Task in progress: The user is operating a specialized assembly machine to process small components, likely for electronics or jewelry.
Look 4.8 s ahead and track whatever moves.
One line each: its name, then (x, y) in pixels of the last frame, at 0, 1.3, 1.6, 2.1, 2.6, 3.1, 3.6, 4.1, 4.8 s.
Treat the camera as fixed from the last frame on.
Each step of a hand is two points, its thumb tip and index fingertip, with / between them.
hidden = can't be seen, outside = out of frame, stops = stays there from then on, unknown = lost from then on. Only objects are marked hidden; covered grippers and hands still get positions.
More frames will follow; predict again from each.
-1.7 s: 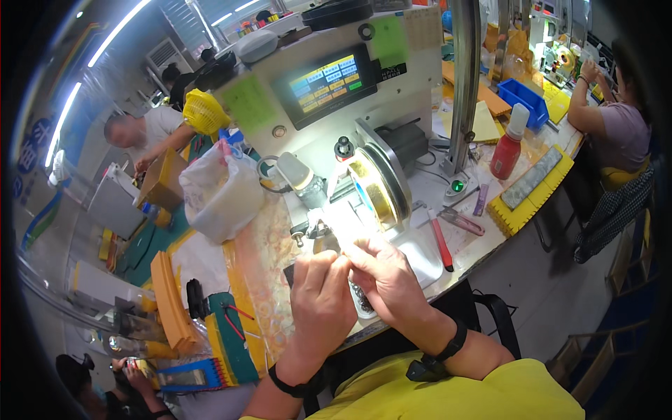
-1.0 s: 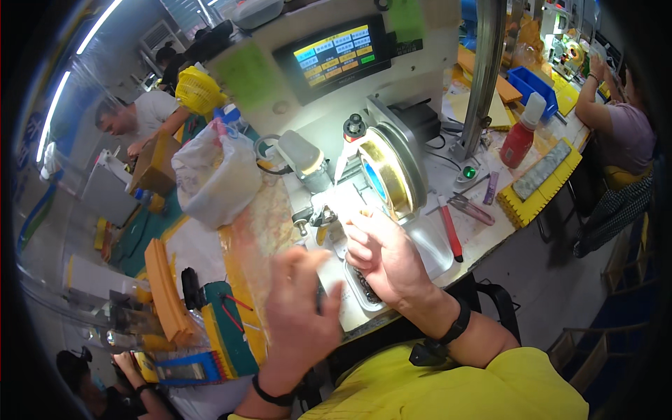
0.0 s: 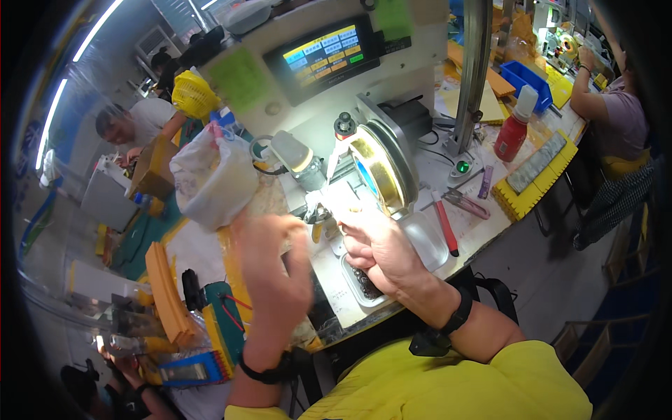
pink-handled thread snips: (466, 204) (466, 204) (466, 204) (466, 204) (453, 197) (454, 196) (448, 200) hidden hidden
thin wooden threading stick: hidden (380, 226) (376, 224) (382, 241) (382, 241) (382, 241) (382, 241) (382, 241) hidden
left hand: (306, 234)/(305, 226) (330, 229)/(334, 226) (331, 232)/(336, 228) (330, 235)/(337, 229) (330, 239)/(330, 237) (298, 232)/(293, 238) (269, 229)/(272, 215) (269, 238)/(271, 231) (254, 235)/(256, 221)
right hand: (348, 213)/(342, 212) (385, 240)/(390, 238) (385, 242)/(393, 238) (486, 192)/(474, 169) (480, 211)/(470, 204) (481, 212)/(471, 207) (450, 217)/(452, 205) (469, 203)/(469, 192) (441, 191)/(442, 187)

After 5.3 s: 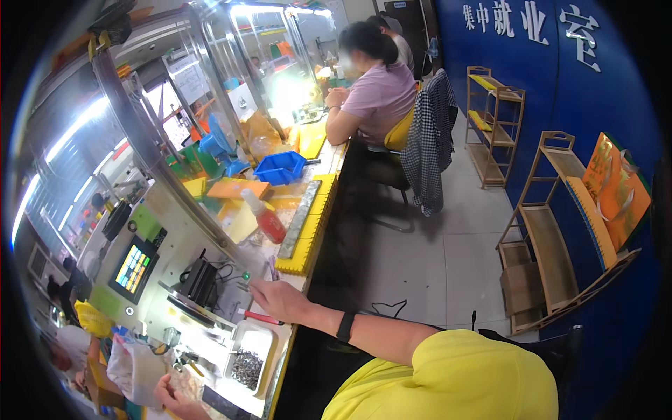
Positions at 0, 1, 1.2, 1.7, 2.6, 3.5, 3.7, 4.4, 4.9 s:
pink-handled thread snips: hidden hidden hidden hidden hidden hidden hidden (226, 362) (202, 352)
left hand: (178, 373)/(173, 375) (180, 374)/(164, 370) (181, 376)/(163, 375) (183, 373)/(165, 375) (182, 376)/(163, 375) (169, 378)/(161, 369) (181, 376)/(165, 370) (185, 366)/(176, 355) (187, 362)/(183, 359)

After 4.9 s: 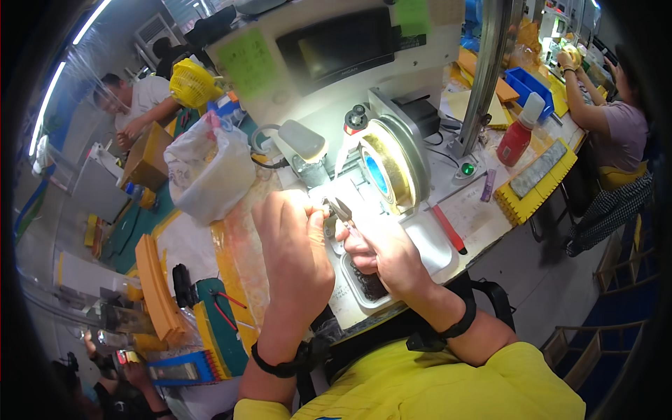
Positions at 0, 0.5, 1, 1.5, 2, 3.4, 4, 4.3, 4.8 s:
pink-handled thread snips: (342, 211) (353, 229) (453, 199) (459, 211) stops
small white glue bottle: (531, 108) (531, 108) (531, 108) (531, 108) (531, 108) (490, 139) (402, 139) (399, 141) (564, 125)
left hand: (319, 218)/(316, 212) (297, 218)/(300, 219) (223, 218)/(217, 204) (320, 232)/(322, 228) (239, 221)/(237, 207) (324, 199)/(328, 198) (334, 201)/(336, 199) (333, 203)/(334, 202) (319, 211)/(323, 210)
right hand: (362, 216)/(343, 239) (376, 224)/(362, 246) (457, 200)/(471, 189) (345, 206)/(342, 196) (346, 196)/(342, 199) (487, 131)/(475, 127) (377, 146)/(393, 129) (371, 149)/(389, 133) (579, 119)/(559, 113)

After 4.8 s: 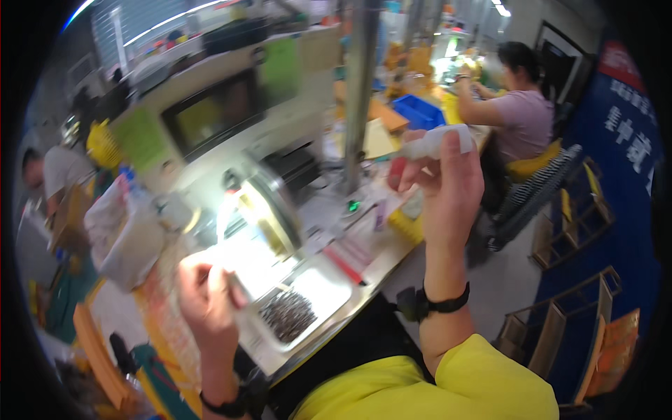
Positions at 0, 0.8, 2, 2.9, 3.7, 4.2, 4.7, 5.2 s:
small white glue bottle: (439, 144) (419, 133) stops
red utility knife: (342, 265) (342, 265) (399, 223) (310, 279) (367, 245) (345, 257) stops
small metal ring component: hidden hidden (245, 265) (246, 266) (243, 266) (242, 272) (259, 273) (256, 272)
thin wooden threading stick: (285, 285) (285, 285) (285, 285) (285, 285) (285, 285) (268, 266) hidden hidden
left hand: (218, 268)/(222, 267) (231, 276)/(231, 273) (238, 268)/(237, 266) (245, 279)/(243, 270) (242, 278)/(241, 270) (237, 278)/(237, 271) (258, 286)/(251, 272) (254, 280)/(247, 274)
right hand: (458, 132)/(437, 132) (431, 124)/(440, 117) (389, 223)/(372, 216) (276, 276)/(273, 254) (356, 241)/(348, 230) (288, 291)/(271, 271) (274, 281)/(261, 266) (278, 280)/(261, 261)

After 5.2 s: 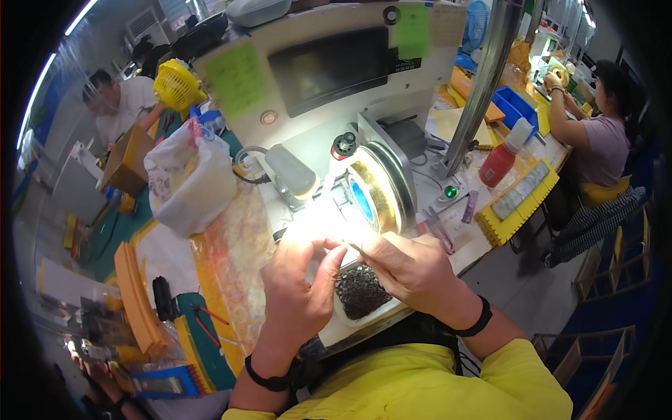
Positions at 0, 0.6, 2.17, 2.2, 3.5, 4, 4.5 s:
yellow notched foam board: (522, 204) (522, 204) (522, 204) (522, 204) (522, 204) (543, 203) (534, 200)
small metal ring component: (345, 245) (377, 170) hidden hidden (570, 195) (551, 183) hidden
left hand: (340, 252)/(335, 245) (338, 227)/(334, 205) (494, 204)/(517, 126) (494, 203)/(517, 126) (473, 256)/(515, 228) (480, 245)/(508, 226) (484, 236)/(505, 220)
right hand: (365, 256)/(356, 235) (395, 191)/(382, 173) unknown

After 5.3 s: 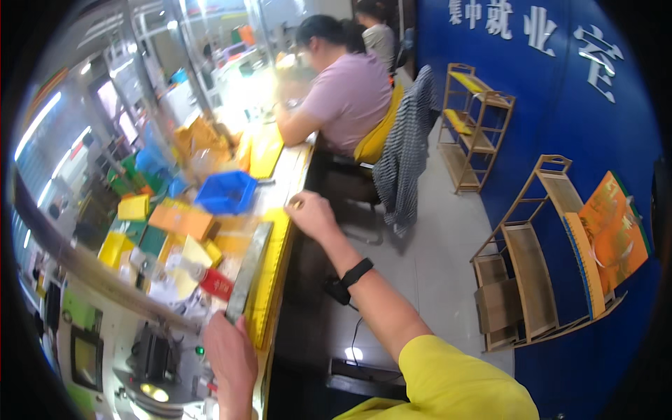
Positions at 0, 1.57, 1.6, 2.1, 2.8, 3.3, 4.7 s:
yellow notched foam board: (269, 273) (310, 331) (309, 335) (573, 250) (594, 258) (585, 250) (579, 276)
mottled grey metal bar: (249, 271) (259, 284) stops
orange notched foam board: hidden (290, 287) (290, 287) (290, 287) (290, 287) (290, 287) (279, 276)
left hand: (241, 321)/(227, 312) (237, 349)/(236, 328) (227, 354)/(227, 332) (221, 336)/(227, 316) (277, 366)/(283, 355) (271, 376)/(277, 369) (274, 345)/(245, 322)
right hand: (288, 206)/(293, 202) (352, 334)/(316, 299) (346, 342)/(311, 312) (541, 253)/(552, 203) (583, 263)/(598, 257) (576, 264)/(589, 254) (308, 217)/(300, 207)

